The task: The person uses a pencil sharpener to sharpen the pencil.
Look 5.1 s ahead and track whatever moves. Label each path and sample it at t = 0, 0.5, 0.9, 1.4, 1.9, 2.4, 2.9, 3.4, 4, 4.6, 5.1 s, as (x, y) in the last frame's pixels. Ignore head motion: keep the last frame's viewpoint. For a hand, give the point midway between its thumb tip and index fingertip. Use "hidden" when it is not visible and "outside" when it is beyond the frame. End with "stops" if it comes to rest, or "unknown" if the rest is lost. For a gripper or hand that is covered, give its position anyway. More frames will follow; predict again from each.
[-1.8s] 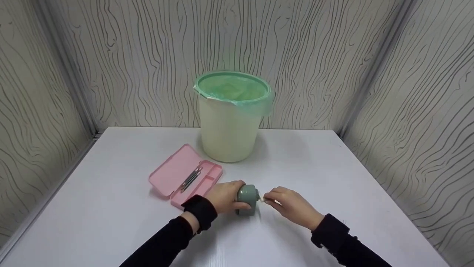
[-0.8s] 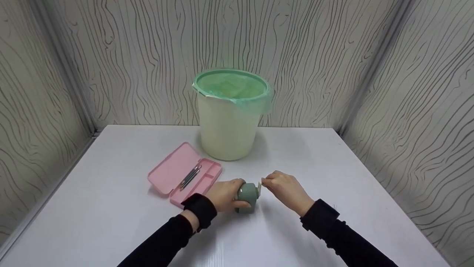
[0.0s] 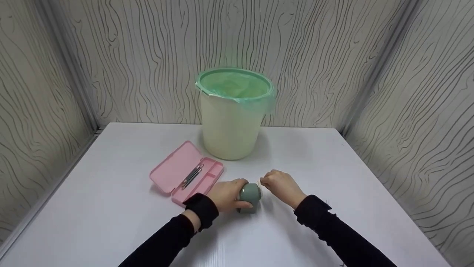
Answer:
right hand: (268, 191) (268, 196) (268, 202) (269, 208) (268, 212) (270, 215) (271, 213) (273, 204) (272, 195) (271, 189) (269, 189)

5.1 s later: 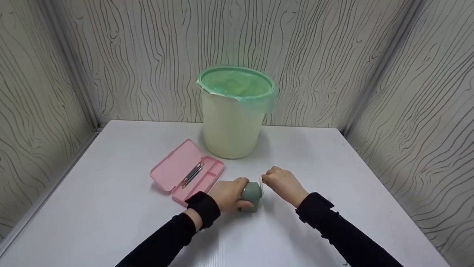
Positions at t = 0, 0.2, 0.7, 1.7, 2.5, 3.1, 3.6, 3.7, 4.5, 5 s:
right hand: (270, 188) (269, 189) (269, 197) (270, 212) (272, 213) (273, 207) (273, 193) stops

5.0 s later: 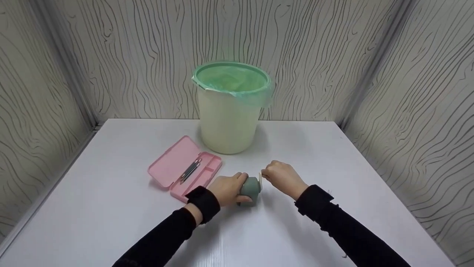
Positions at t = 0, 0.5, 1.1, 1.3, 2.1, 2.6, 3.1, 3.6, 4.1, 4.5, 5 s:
right hand: (269, 183) (269, 191) (267, 201) (267, 204) (270, 208) (270, 200) (274, 195) (273, 189) (272, 185) (268, 182) (267, 188)

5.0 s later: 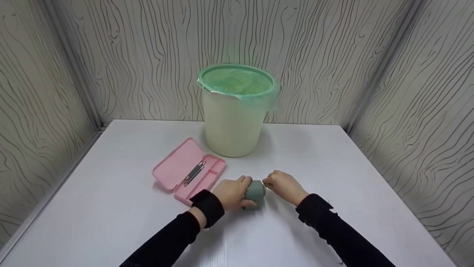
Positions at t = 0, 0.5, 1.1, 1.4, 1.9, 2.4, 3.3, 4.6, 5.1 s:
right hand: (271, 193) (273, 199) (272, 208) (274, 211) (276, 209) (277, 205) (277, 200) (271, 188) (272, 200)

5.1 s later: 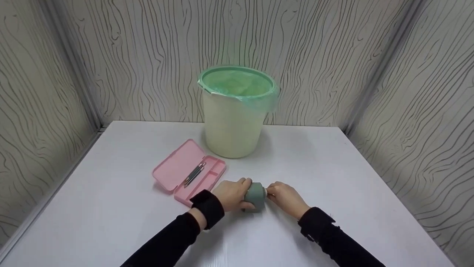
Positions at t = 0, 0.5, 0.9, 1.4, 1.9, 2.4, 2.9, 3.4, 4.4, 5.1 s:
right hand: (272, 202) (273, 211) (274, 214) (276, 209) (276, 200) (275, 191) (271, 186) (270, 190) (274, 211) (276, 208)

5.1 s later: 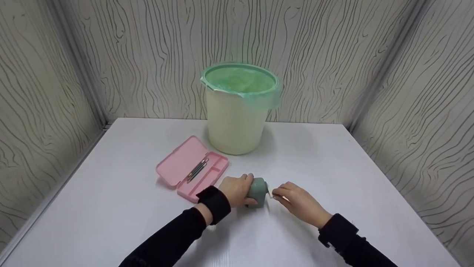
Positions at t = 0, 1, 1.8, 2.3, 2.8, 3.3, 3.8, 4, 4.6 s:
right hand: (278, 205) (276, 182) (274, 193) (277, 204) (279, 211) (281, 202) (280, 195) (281, 194) (283, 189)

